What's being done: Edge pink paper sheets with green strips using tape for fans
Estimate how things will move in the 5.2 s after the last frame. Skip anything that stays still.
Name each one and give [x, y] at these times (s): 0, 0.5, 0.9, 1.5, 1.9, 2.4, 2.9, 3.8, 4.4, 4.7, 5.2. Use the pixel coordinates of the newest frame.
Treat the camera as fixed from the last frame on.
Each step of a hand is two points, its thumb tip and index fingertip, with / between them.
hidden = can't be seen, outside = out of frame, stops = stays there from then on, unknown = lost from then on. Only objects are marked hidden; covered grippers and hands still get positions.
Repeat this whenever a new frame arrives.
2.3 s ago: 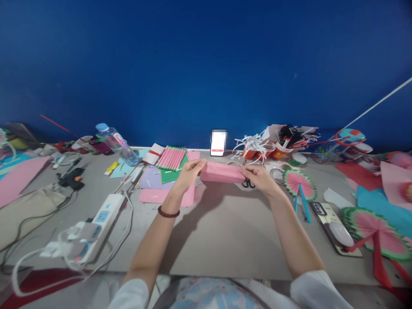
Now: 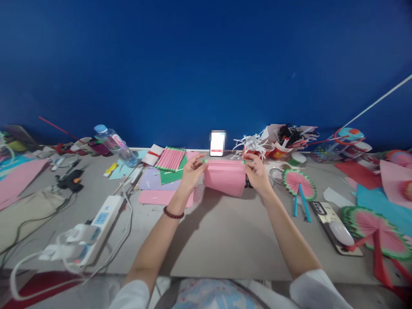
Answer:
pink paper sheet with green edge strips: [225, 177] [225, 176] [225, 175] [225, 177] [225, 180] [227, 183] [230, 185] [225, 187] [225, 185] [225, 187] [225, 181]
left hand: [209, 164]/[206, 155] [209, 164]/[206, 155] [210, 164]/[208, 158] [208, 161]/[204, 171] [212, 164]/[206, 176] [220, 171]/[219, 180] [227, 180]/[224, 187] [223, 173]/[221, 178] [226, 175]/[224, 176] [224, 173]/[221, 179] [223, 172]/[220, 179]
right hand: [243, 165]/[243, 156] [243, 165]/[243, 155] [244, 165]/[242, 158] [242, 166]/[241, 163] [240, 169]/[237, 168] [233, 175]/[230, 173] [233, 178]/[230, 179] [227, 179]/[224, 180] [229, 177]/[226, 178] [229, 177]/[225, 179] [232, 176]/[229, 180]

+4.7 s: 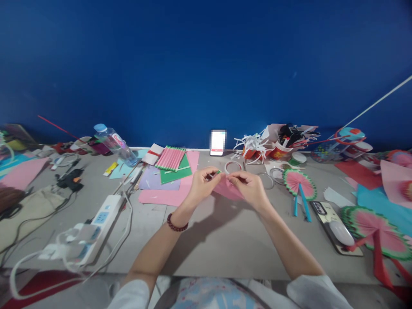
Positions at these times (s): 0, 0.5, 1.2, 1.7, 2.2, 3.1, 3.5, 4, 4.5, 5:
pink paper sheet with green edge strips: [225, 187] [225, 181] [221, 177] [225, 172] [224, 171] [224, 171] [224, 172] [224, 171] [227, 181] [226, 182]
left hand: [225, 173]/[222, 179] [224, 172]/[220, 179] [211, 163]/[211, 165] [208, 164]/[207, 170] [207, 162]/[204, 172] [210, 164]/[207, 168] [209, 164]/[207, 168] [209, 163]/[208, 164] [226, 177]/[228, 180] [225, 177]/[227, 180]
right hand: [229, 176]/[226, 179] [232, 175]/[229, 180] [242, 172]/[238, 174] [245, 166]/[241, 163] [245, 165]/[239, 163] [244, 166]/[239, 162] [243, 166]/[238, 163] [243, 167]/[238, 165] [230, 176]/[227, 177] [230, 177]/[229, 180]

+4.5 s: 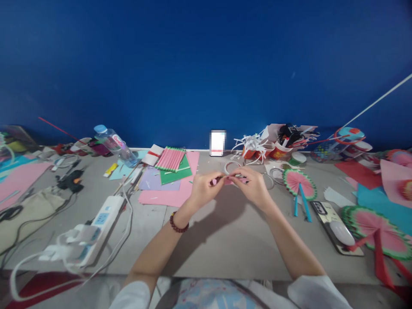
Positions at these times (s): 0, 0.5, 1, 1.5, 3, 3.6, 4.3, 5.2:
pink paper sheet with green edge strips: [227, 181] [226, 182] [224, 179] [222, 179] [223, 169] [222, 170] [221, 170] [216, 173]
left hand: [226, 177]/[228, 180] [225, 177]/[227, 181] [221, 173]/[221, 181] [220, 172]/[219, 178] [208, 163]/[208, 166] [206, 162]/[200, 173] [205, 162]/[198, 173] [202, 163]/[204, 163]
right hand: [230, 176]/[227, 177] [230, 177]/[228, 181] [229, 175]/[226, 176] [229, 175]/[227, 178] [243, 164]/[241, 168] [242, 164]/[240, 168] [240, 165]/[239, 168] [237, 172]/[235, 161]

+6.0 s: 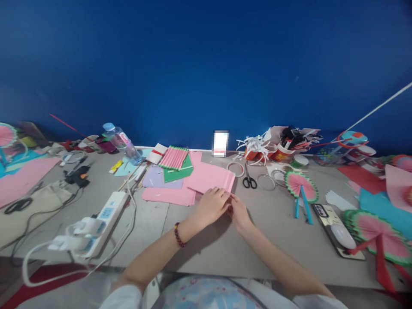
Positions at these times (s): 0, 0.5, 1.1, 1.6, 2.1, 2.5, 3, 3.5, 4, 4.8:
pink paper sheet with green edge strips: [209, 179] [217, 183] [216, 184] [216, 184] [216, 184] [215, 184] [216, 184] [216, 184] [215, 183] [219, 185]
left hand: [228, 202]/[230, 197] [210, 215]/[217, 205] [216, 220]/[215, 206] [215, 220]/[216, 204] [214, 220]/[215, 206] [204, 212]/[212, 206] [204, 205]/[206, 205] [204, 205]/[206, 205] [202, 202]/[205, 204] [218, 212]/[223, 208]
right hand: [227, 196]/[226, 193] [227, 217]/[222, 205] [225, 217]/[221, 204] [228, 216]/[223, 204] [229, 216]/[225, 204] [237, 205]/[229, 200] [234, 200]/[231, 200] [236, 203]/[230, 202] [231, 203]/[230, 201] [225, 209]/[219, 209]

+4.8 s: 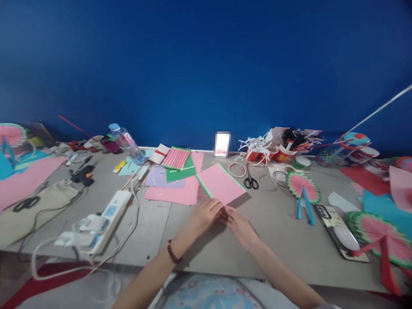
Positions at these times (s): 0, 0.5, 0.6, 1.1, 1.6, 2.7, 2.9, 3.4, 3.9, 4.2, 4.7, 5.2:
left hand: [219, 211]/[224, 207] [210, 209]/[214, 208] [208, 206]/[210, 207] [204, 205]/[207, 206] [205, 200]/[206, 202] [230, 199]/[228, 200] [229, 199]/[228, 198] [230, 199]/[227, 198] stops
right hand: [226, 209]/[220, 209] [243, 203]/[236, 200] [241, 203]/[235, 202] [235, 204]/[230, 204] [234, 199]/[232, 200] [232, 197]/[231, 199] [233, 197]/[232, 199] [233, 197]/[232, 199] [233, 198]/[232, 200] [233, 197]/[232, 199] [237, 201]/[231, 201] [239, 211]/[229, 202]

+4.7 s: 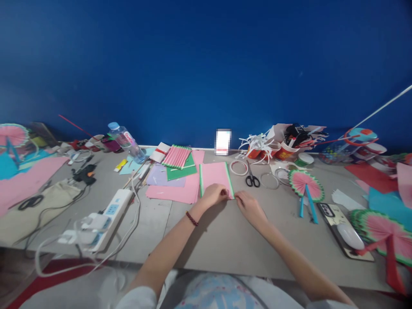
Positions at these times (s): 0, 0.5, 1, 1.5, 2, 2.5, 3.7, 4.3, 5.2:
right hand: [238, 199]/[233, 199] [241, 209]/[230, 201] stops

